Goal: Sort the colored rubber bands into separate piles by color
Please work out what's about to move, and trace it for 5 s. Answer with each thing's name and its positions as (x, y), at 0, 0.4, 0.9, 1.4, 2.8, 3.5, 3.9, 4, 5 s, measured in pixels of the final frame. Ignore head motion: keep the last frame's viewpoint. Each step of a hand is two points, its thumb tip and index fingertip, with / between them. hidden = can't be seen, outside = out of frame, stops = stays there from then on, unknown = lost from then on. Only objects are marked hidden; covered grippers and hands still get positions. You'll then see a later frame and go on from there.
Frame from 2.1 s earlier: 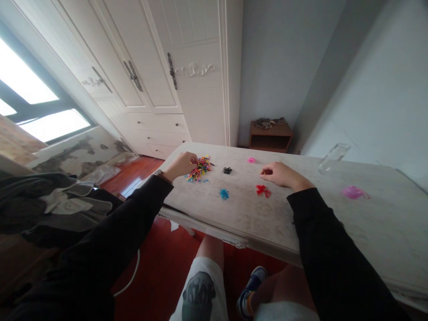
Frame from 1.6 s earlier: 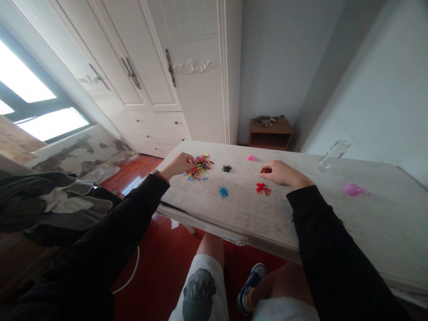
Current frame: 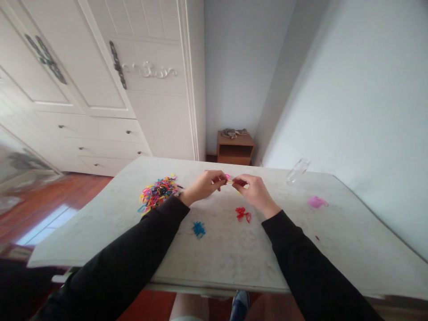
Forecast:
yellow rubber band: (229, 182) (229, 182) (228, 182) (227, 183) (246, 181) hidden hidden hidden hidden
left hand: (225, 182)/(226, 184) (226, 183)/(227, 186) (224, 183)/(225, 185) (221, 183)/(222, 185) (219, 181)/(220, 183) (218, 176)/(220, 178) (203, 178)/(205, 180) (200, 181)/(205, 183) (178, 167)/(179, 170)
right hand: (232, 184)/(230, 183) (229, 185)/(229, 185) (231, 183)/(230, 188) (232, 182)/(232, 189) (250, 181)/(248, 183) (247, 183)/(248, 188) (245, 183)/(247, 189) stops

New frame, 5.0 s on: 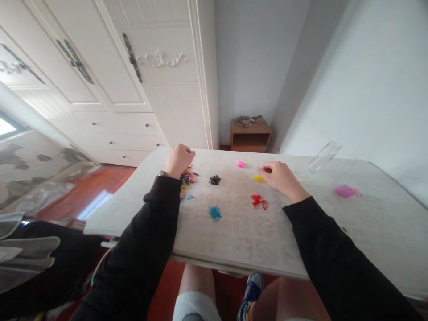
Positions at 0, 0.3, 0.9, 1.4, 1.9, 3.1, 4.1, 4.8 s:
yellow rubber band: hidden hidden hidden (239, 170) (241, 173) (261, 175) hidden hidden
left hand: (194, 155)/(195, 158) (188, 161)/(190, 157) (187, 160)/(192, 155) (238, 170)/(236, 162) (242, 176)/(240, 170) (188, 154)/(192, 150) (188, 161)/(194, 155) (193, 162)/(196, 157)
right hand: (259, 169)/(262, 178) (259, 170)/(261, 178) (259, 171)/(261, 179) (245, 174)/(244, 176) (240, 175)/(240, 175) (267, 174)/(260, 176) (261, 173)/(258, 177) (257, 175)/(256, 179)

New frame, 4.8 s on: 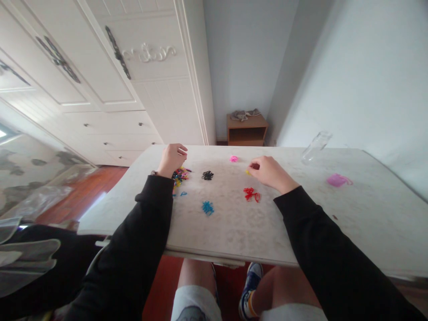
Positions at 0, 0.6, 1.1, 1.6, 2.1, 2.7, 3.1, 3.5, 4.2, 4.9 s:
black rubber band: hidden hidden hidden hidden hidden hidden hidden (224, 167) (223, 165) (212, 163)
left hand: (185, 158)/(188, 153) (185, 158)/(187, 154) (183, 158)/(186, 154) (184, 159)/(187, 155) (192, 156)/(195, 154) (220, 171)/(221, 161) (222, 171)/(222, 161) (223, 171)/(223, 162) (223, 167)/(221, 158) (214, 164)/(213, 155)
right hand: (249, 168)/(248, 172) (249, 169)/(247, 173) (249, 171)/(246, 174) (248, 172)/(246, 175) (247, 169)/(246, 174) (233, 174)/(230, 175) (228, 183)/(217, 176) (226, 186)/(215, 176) (225, 191)/(215, 178) (231, 177)/(225, 179)

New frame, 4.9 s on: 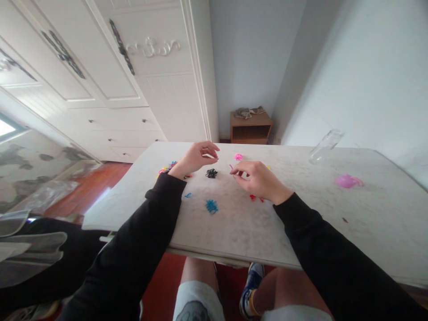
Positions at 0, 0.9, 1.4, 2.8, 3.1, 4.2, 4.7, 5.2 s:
pink rubber band: (231, 167) (232, 168) (230, 168) (239, 157) hidden hidden hidden hidden
left hand: (219, 162)/(218, 153) (217, 163)/(219, 159) (230, 169)/(229, 168) (218, 155)/(221, 152) (218, 156)/(221, 153) (198, 169)/(194, 173) (183, 201)/(183, 203) (182, 206)/(184, 209)
right hand: (236, 176)/(230, 177) (237, 177)/(231, 179) (236, 176)/(230, 175) (242, 166)/(240, 157) (240, 167)/(238, 159) (245, 164)/(242, 157) (247, 166)/(245, 160) (246, 167)/(244, 162)

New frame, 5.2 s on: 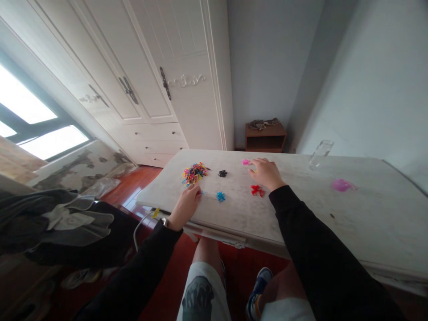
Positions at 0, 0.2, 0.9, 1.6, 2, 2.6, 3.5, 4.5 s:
blue rubber band: (203, 193) (204, 193) (208, 185) (217, 186) (216, 185) (233, 175) (220, 184) (222, 193)
left hand: (200, 195)/(201, 197) (200, 194)/(202, 196) (205, 188)/(206, 189) (215, 186)/(215, 188) (214, 186)/(214, 188) (212, 186)/(212, 189) (214, 186)/(213, 183) (214, 185)/(209, 185)
right hand: (250, 169)/(249, 165) (250, 169)/(249, 165) (244, 170)/(242, 168) (220, 185)/(219, 189) (220, 185)/(218, 188) (232, 173)/(231, 177) (223, 185)/(222, 186) (223, 193)/(222, 194)

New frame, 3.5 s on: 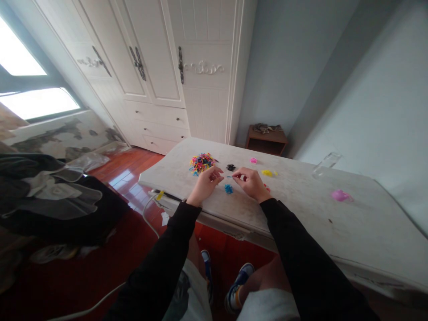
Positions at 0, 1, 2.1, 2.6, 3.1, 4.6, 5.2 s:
blue rubber band: (229, 177) (230, 185) hidden hidden hidden hidden hidden
dark brown rubber band: hidden hidden (228, 177) (228, 175) (230, 174) (276, 160) (282, 163)
left hand: (223, 178)/(223, 175) (225, 177)/(219, 176) (225, 178)/(224, 178) (224, 178)/(222, 179) (223, 176)/(221, 177) (221, 177)/(220, 178) (194, 170)/(193, 170)
right hand: (234, 178)/(231, 179) (232, 186)/(231, 187) (233, 178)/(232, 181) (238, 175)/(238, 177) (235, 176)/(235, 179) (275, 163)/(272, 162) (283, 166)/(280, 163)

